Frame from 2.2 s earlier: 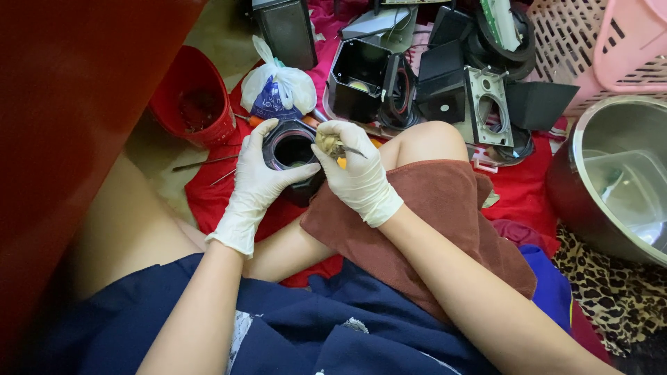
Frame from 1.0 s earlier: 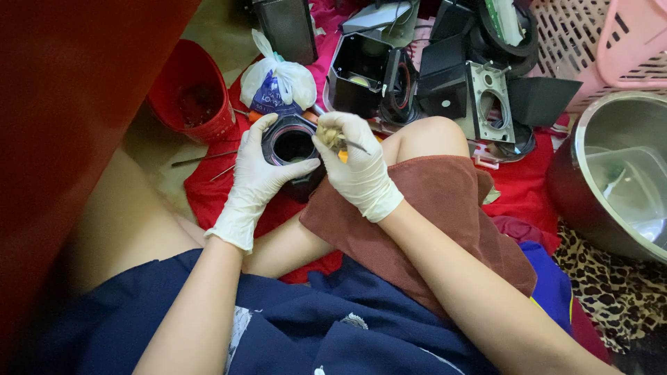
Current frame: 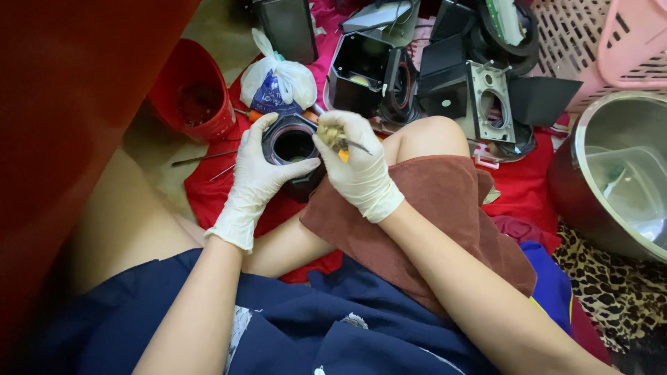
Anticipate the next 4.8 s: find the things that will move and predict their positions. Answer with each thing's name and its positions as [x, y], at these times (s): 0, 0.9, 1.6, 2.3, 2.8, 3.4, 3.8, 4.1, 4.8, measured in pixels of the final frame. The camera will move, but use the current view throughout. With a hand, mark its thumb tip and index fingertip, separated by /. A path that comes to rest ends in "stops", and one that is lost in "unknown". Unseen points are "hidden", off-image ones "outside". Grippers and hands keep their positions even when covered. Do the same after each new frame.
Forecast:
black octagonal lens housing: [293, 152] [294, 151] [294, 152] [296, 151] [295, 159] [294, 170] [282, 165] stops
thin metal tool with beige cloth wad: [337, 139] [338, 142] [339, 139] [350, 133] [361, 127] [349, 139] [332, 146] [325, 148] [320, 150]
left hand: [319, 167]/[277, 114] [320, 166]/[278, 113] [320, 165]/[279, 113] [331, 173]/[268, 112] [297, 202]/[284, 130] [288, 218]/[302, 132] [317, 190]/[289, 126] [312, 172]/[303, 138] [303, 162]/[259, 124]
right hand: [311, 135]/[321, 116] [313, 137]/[322, 122] [316, 134]/[325, 118] [323, 131]/[332, 117] [333, 125]/[348, 110] [321, 134]/[330, 120] [307, 144]/[316, 127] [299, 151]/[310, 130] [296, 152]/[305, 130]

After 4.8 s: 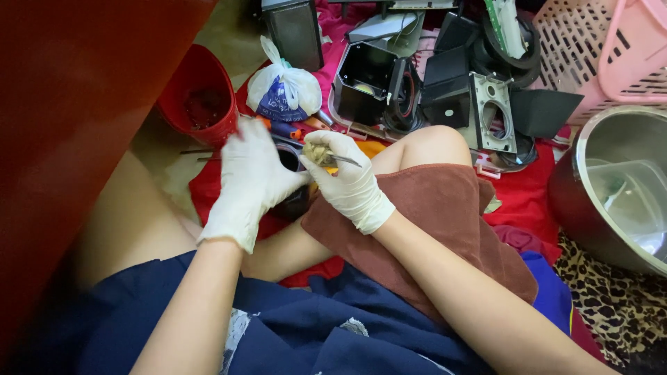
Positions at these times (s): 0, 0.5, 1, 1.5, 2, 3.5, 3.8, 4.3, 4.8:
black octagonal lens housing: [288, 170] [283, 178] stops
thin metal tool with beige cloth wad: [323, 155] [331, 156] [324, 159] [321, 163] [321, 163] [316, 168] stops
left hand: [306, 167]/[263, 129] [299, 208]/[269, 148] [299, 206]/[273, 141] stops
right hand: [299, 157]/[308, 136] [301, 156]/[312, 137] [297, 160]/[307, 138] [298, 163]/[304, 142] [298, 162]/[304, 143] [294, 166]/[301, 147] [300, 172]/[301, 148] [289, 165]/[303, 141] [291, 158]/[306, 135]

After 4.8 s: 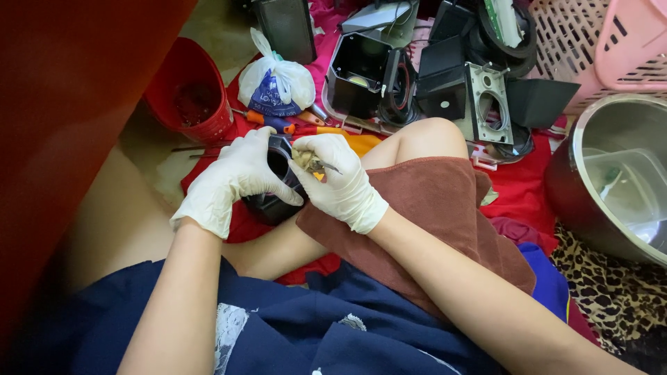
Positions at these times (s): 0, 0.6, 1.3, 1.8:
left hand: [293, 204]/[269, 133] [296, 203]/[270, 131] [295, 204]/[270, 130] [292, 202]/[271, 146]
right hand: [286, 151]/[302, 128] [288, 148]/[299, 126] [290, 151]/[299, 128] [296, 163]/[301, 134]

